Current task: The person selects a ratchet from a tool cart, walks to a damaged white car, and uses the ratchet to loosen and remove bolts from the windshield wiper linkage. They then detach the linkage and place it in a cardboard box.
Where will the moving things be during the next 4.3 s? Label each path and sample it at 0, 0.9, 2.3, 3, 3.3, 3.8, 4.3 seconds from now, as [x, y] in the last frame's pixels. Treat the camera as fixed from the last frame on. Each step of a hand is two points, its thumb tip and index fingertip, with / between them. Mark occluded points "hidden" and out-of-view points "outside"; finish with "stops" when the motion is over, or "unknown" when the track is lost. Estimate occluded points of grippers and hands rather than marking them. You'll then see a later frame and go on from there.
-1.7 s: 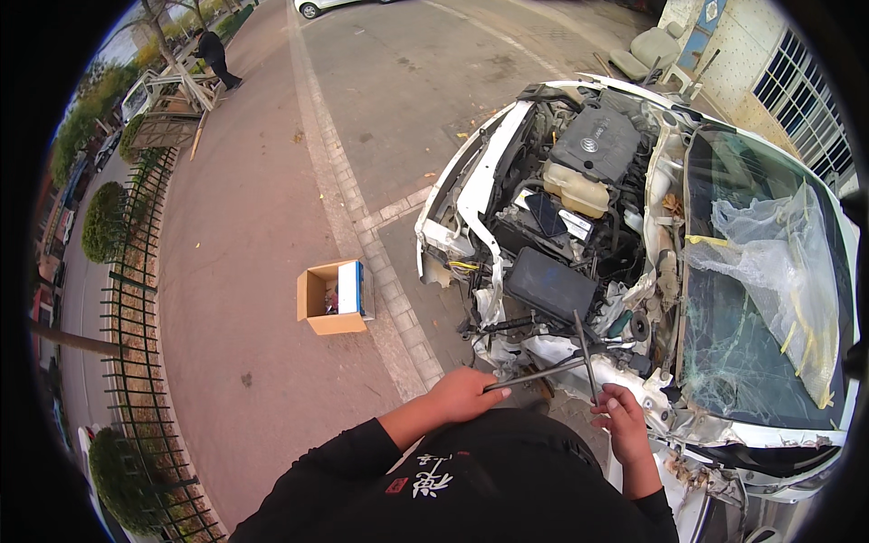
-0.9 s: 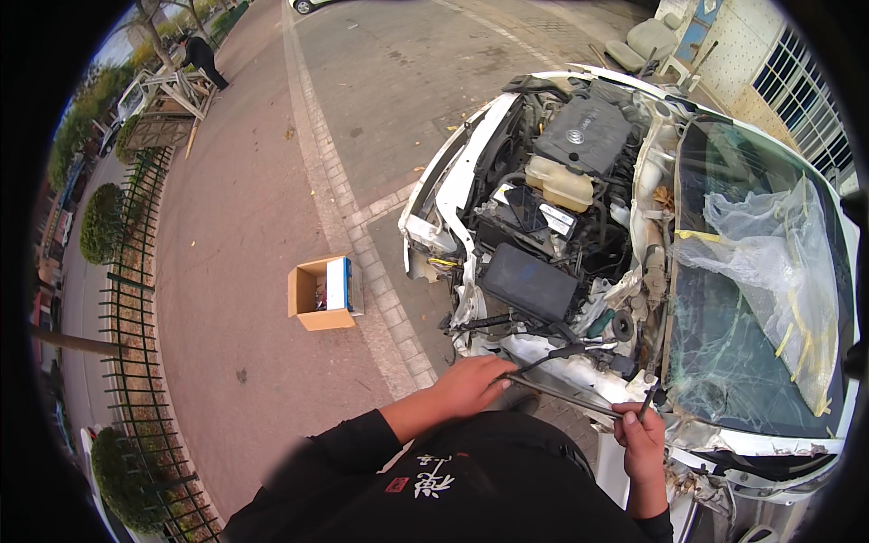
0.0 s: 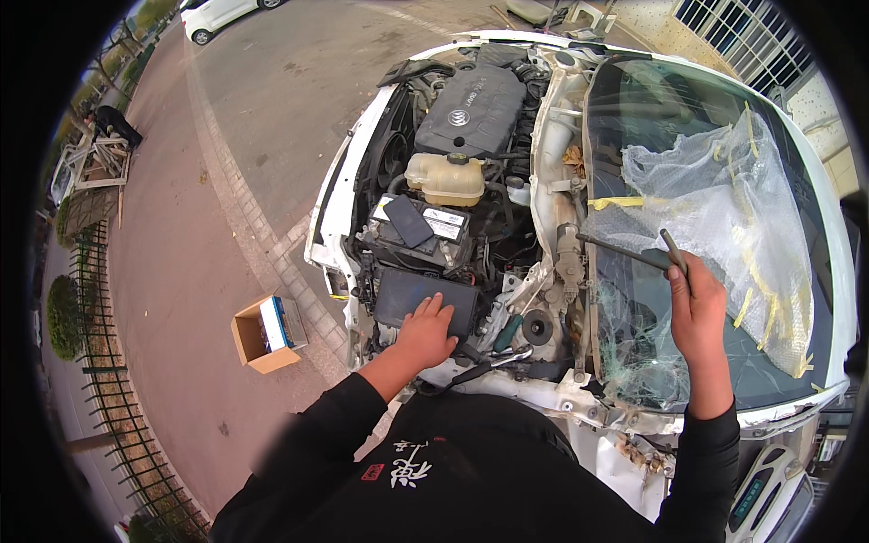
metal T-handle socket wrench: [638, 257] [576, 106] [559, 121] [581, 123] [577, 125] [564, 125] [564, 136]
left hand: [452, 343]/[447, 310] [459, 345]/[447, 312] [540, 115]/[534, 105] [582, 138]/[584, 128] [579, 140]/[573, 139] [573, 133]/[572, 131] [573, 138]/[567, 143]
right hand: [675, 266]/[674, 255] [593, 121]/[595, 121] [577, 106]/[564, 116] [573, 148]/[575, 148] [571, 161]/[573, 157] [567, 173]/[566, 166] [569, 182]/[573, 176]

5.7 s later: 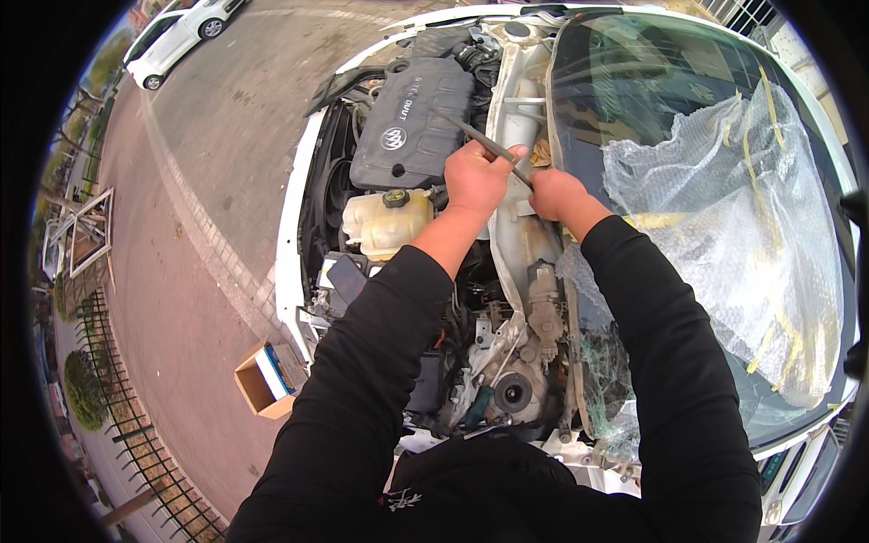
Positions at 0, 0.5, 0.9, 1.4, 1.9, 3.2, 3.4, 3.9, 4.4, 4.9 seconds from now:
metal T-handle socket wrench: [496, 149] [481, 152] [460, 149] [431, 251] [549, 350] [528, 403] [527, 405] [510, 431] [506, 441] [462, 447]
left hand: [514, 152]/[498, 159] [496, 149]/[500, 147] [448, 118]/[467, 117] [404, 186]/[432, 185] [541, 375]/[553, 385] [426, 430]/[421, 417] [429, 431]/[423, 416] [377, 333]/[356, 314] [390, 308]/[363, 283] [426, 406]/[407, 371]
right hand: [536, 198]/[538, 193] [541, 202]/[535, 195] [518, 231]/[515, 223] [514, 388]/[499, 384] [591, 409]/[570, 415] [597, 409]/[598, 405] [589, 410]/[590, 403] [568, 438]/[570, 436] [560, 452]/[561, 449] [506, 457]/[510, 454]

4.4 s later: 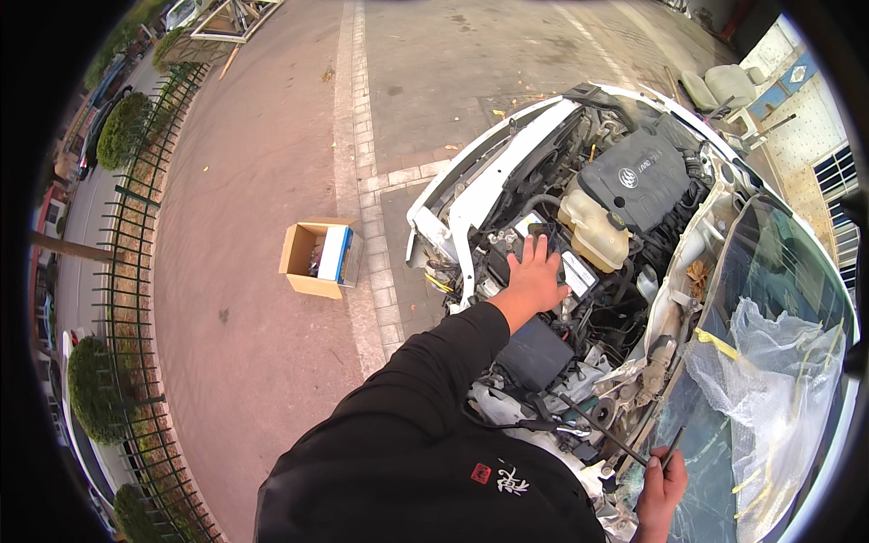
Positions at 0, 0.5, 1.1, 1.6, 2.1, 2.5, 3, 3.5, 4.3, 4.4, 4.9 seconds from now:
metal T-handle socket wrench: [614, 440] [591, 428] [552, 456] [431, 416] [300, 269] [287, 275] [291, 253] [296, 235] [204, 90] [202, 88] [185, 87]
dark smartphone: [543, 236] [543, 236] [543, 236] [543, 236] [543, 236] [543, 236] [560, 263] [499, 231] [231, 157] [224, 158] [198, 154]
left hand: [566, 290]/[553, 256] [553, 382]/[552, 346] [500, 449]/[496, 434] [387, 427]/[374, 430] [291, 309]/[285, 325] [272, 304]/[266, 316] [272, 285]/[264, 296] [288, 272]/[280, 282] [189, 158]/[238, 129] [186, 164]/[232, 130] [171, 171]/[215, 130]
right hand: [654, 461]/[653, 461] [632, 446]/[633, 446] [599, 472]/[599, 467] [516, 461]/[513, 459] [405, 440]/[414, 440] [412, 316]/[430, 308] [549, 294]/[587, 288] [479, 262]/[506, 264] [225, 194]/[257, 153] [220, 195]/[249, 154] [199, 191]/[222, 137]

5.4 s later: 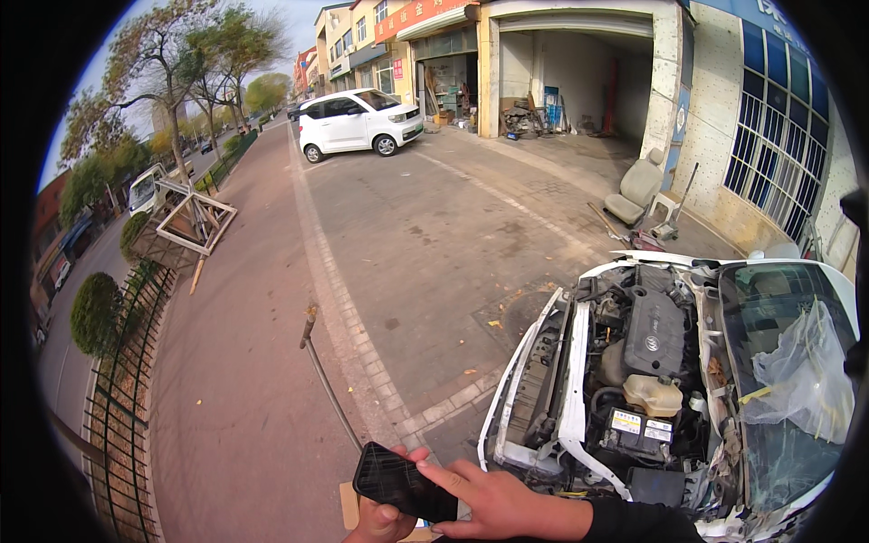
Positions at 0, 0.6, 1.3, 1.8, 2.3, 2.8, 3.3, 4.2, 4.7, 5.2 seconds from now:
metal T-handle socket wrench: [329, 387] [454, 402] [490, 453] [613, 515] [711, 528] [778, 506] [766, 511] [771, 495] [764, 498] [761, 509]
dark smartphone: [405, 485] [542, 458] [639, 431] stops
left hand: [388, 512]/[398, 448] [444, 466]/[474, 450] [492, 505]/[494, 510] [556, 521]/[542, 522] [650, 510]/[655, 496] [646, 505]/[646, 499] [697, 496]/[696, 488] [766, 494]/[766, 482] [767, 501]/[768, 496] [764, 508]/[767, 503]
right hand: [441, 529]/[426, 460] [550, 499]/[571, 465] [630, 450]/[650, 447] [657, 510]/[648, 505] [737, 540]/[735, 539] [788, 508]/[787, 509] [769, 519]/[771, 521] [777, 488]/[766, 493] [743, 508]/[746, 502] [745, 512]/[747, 505]

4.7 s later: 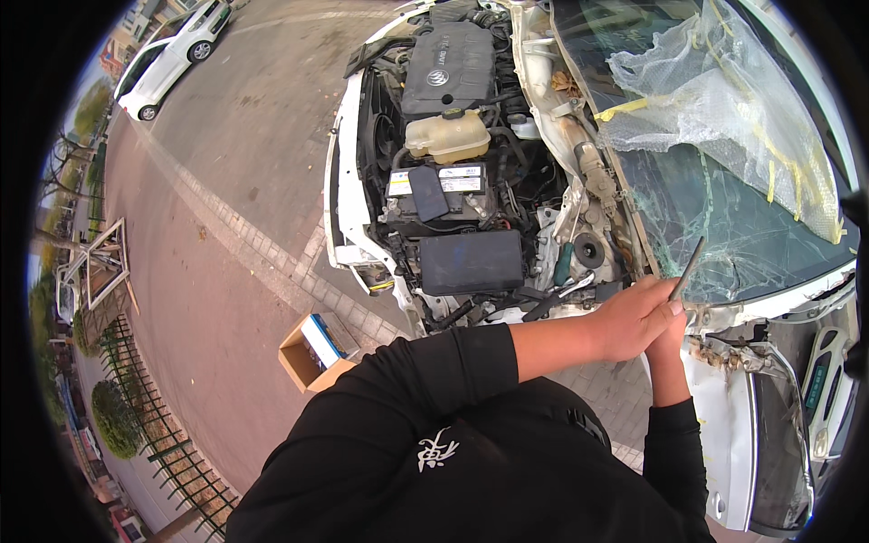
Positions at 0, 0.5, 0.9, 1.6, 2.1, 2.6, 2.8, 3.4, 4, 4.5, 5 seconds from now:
metal T-handle socket wrench: [675, 291] [677, 307] [687, 292] [678, 294] [666, 302] [641, 286] [628, 285] [625, 294] [643, 302] [649, 326] [638, 307]
left hand: [665, 309]/[672, 293] [674, 313]/[680, 303] [678, 303]/[681, 296] [667, 307]/[675, 297] [667, 316]/[674, 300] [665, 303]/[649, 284] [658, 301]/[658, 292] [665, 313]/[662, 296] [668, 314]/[655, 295] [656, 322]/[673, 317] [672, 325]/[667, 305]
right hand: [647, 294]/[652, 284] [654, 301]/[655, 289] [656, 293]/[655, 280] [651, 290]/[652, 278] [642, 297]/[643, 286] [636, 311]/[649, 298] [631, 303]/[644, 289] [630, 293]/[640, 281] stops

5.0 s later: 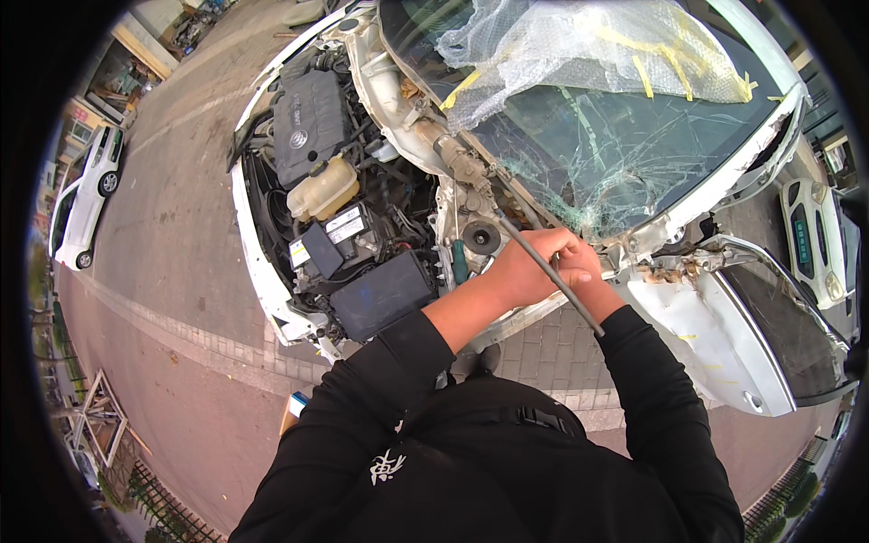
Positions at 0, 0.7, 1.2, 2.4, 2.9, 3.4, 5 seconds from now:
metal T-handle socket wrench: [551, 269] [552, 254] [536, 248] [347, 349] [383, 291] [444, 175] [395, 231]
left hand: [583, 275]/[569, 257] [566, 264]/[557, 254] [571, 238]/[558, 244] [322, 323]/[339, 330] [407, 290]/[409, 282] [466, 180]/[467, 176] [447, 199]/[448, 185]
right hand: [546, 258]/[555, 246] [548, 251]/[557, 246] [548, 249]/[547, 240] [545, 270]/[518, 282] [520, 237]/[513, 265] [442, 147]/[457, 167] [405, 205]/[391, 203]

